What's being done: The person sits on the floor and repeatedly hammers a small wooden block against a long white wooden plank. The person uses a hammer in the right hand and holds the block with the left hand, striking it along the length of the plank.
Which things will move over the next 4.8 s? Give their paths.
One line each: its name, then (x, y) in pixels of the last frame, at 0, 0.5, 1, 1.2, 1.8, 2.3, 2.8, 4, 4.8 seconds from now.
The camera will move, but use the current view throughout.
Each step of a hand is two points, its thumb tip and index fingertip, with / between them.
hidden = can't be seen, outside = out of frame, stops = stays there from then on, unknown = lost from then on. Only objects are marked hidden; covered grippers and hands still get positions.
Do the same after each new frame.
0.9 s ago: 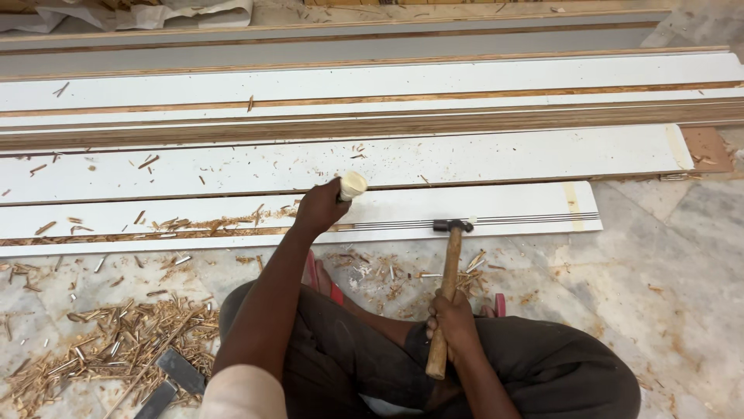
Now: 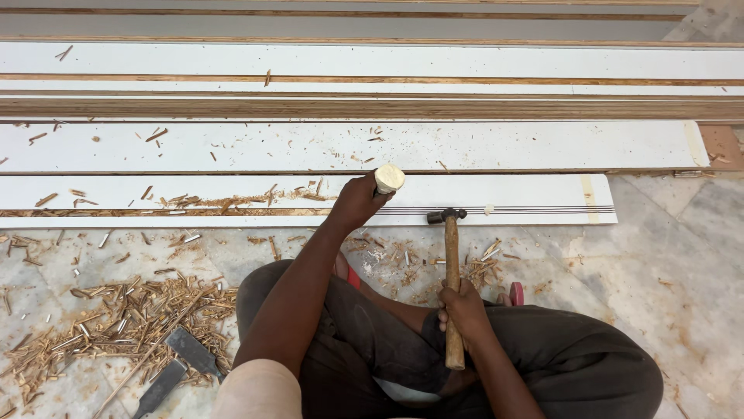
ball-peen hammer with wooden handle: (452, 274) (453, 275) (452, 274) (453, 274) (448, 236) (455, 252) (481, 243) (423, 285) (439, 272)
chisel with cream-capped handle: (382, 185) (381, 186) (381, 186) (379, 184) (385, 192) (389, 188) (399, 191) (352, 212) (372, 184)
left hand: (393, 194)/(384, 183) (391, 194)/(385, 184) (390, 195)/(384, 185) (390, 194)/(384, 183) (393, 202)/(390, 182) (395, 200)/(392, 186) (399, 203)/(402, 188) (348, 212)/(355, 208) (376, 196)/(373, 181)
right hand: (440, 290)/(443, 287) (441, 291)/(444, 288) (440, 290)/(444, 290) (440, 290)/(444, 288) (449, 283)/(464, 260) (452, 283)/(458, 264) (471, 278)/(473, 261) (418, 301)/(420, 299) (431, 289)/(432, 287)

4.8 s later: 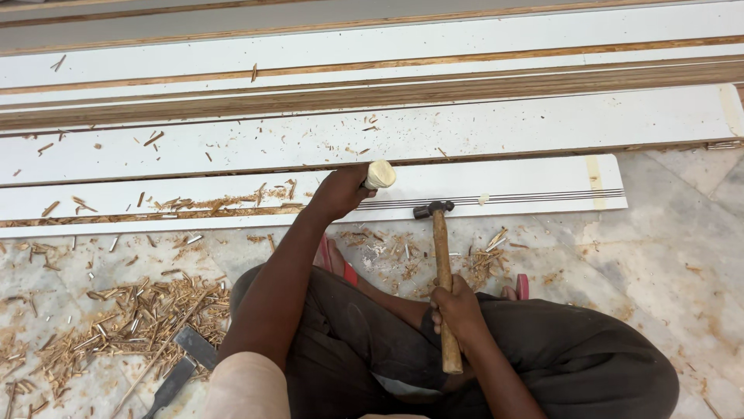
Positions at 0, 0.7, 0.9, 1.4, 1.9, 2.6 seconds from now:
ball-peen hammer with wooden handle: (444, 272) (429, 269) (452, 264) (534, 246) (420, 281) (440, 274)
chisel with cream-capped handle: (371, 182) (379, 194) (372, 194) (370, 191) (341, 191) (329, 187)
left hand: (375, 193)/(372, 178) (377, 205)/(377, 192) (368, 207)/(367, 195) (371, 202)/(369, 191) (342, 198)/(344, 186) (349, 189)/(336, 178)
right hand: (435, 291)/(437, 289) (427, 293)/(430, 282) (442, 290)/(443, 279) (502, 269)/(508, 257) (411, 300)/(411, 292) (425, 287)/(429, 284)

